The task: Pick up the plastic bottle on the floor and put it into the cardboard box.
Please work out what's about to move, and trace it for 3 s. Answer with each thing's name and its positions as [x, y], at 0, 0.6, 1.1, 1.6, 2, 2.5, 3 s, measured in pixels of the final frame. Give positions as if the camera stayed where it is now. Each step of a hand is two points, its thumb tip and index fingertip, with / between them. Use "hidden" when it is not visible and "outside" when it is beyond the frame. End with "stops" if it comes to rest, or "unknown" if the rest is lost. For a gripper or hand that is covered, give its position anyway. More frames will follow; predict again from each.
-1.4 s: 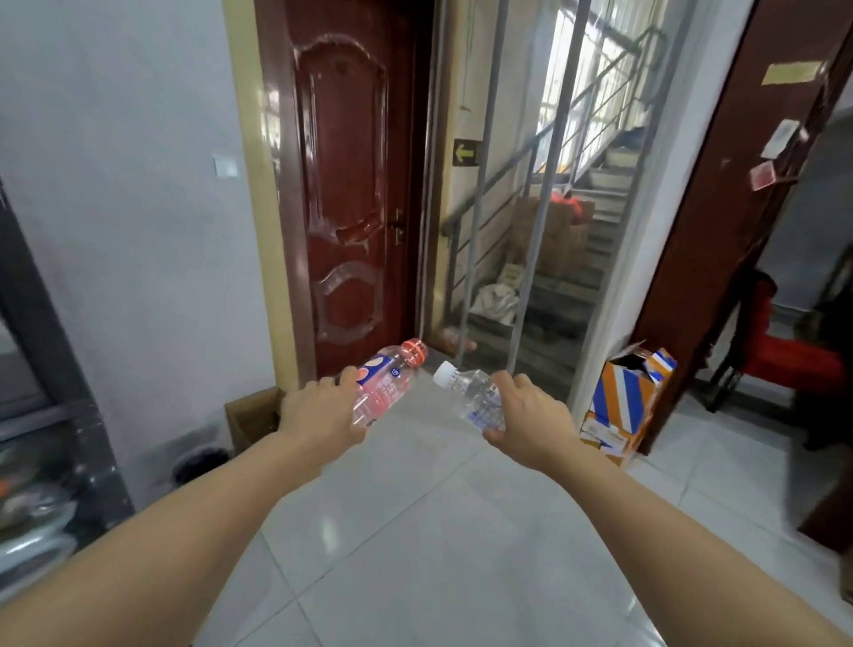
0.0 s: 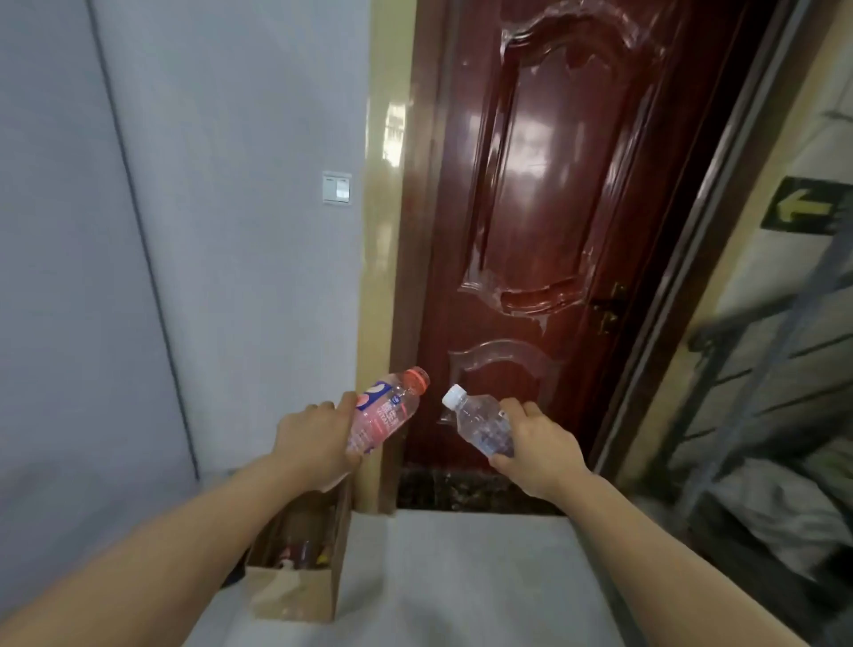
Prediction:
pink-labeled plastic bottle with red cap: [375, 416] [348, 337] [311, 351] [273, 398] [295, 453] [307, 504] [303, 538]
clear plastic bottle with white cap: [489, 428] [421, 330] [362, 325] [310, 367] [313, 415] [315, 479] [316, 518]
left hand: [367, 442]/[354, 388] [350, 354]/[328, 323] [325, 361]/[291, 346] [288, 404]/[250, 399] [309, 452]/[279, 462] [319, 502]/[293, 516] [313, 541]/[288, 548]
right hand: [488, 448]/[500, 403] [427, 340]/[424, 316] [371, 330]/[361, 317] [318, 370]/[305, 357] [320, 416]/[303, 408] [321, 480]/[310, 473] [317, 520]/[317, 513]

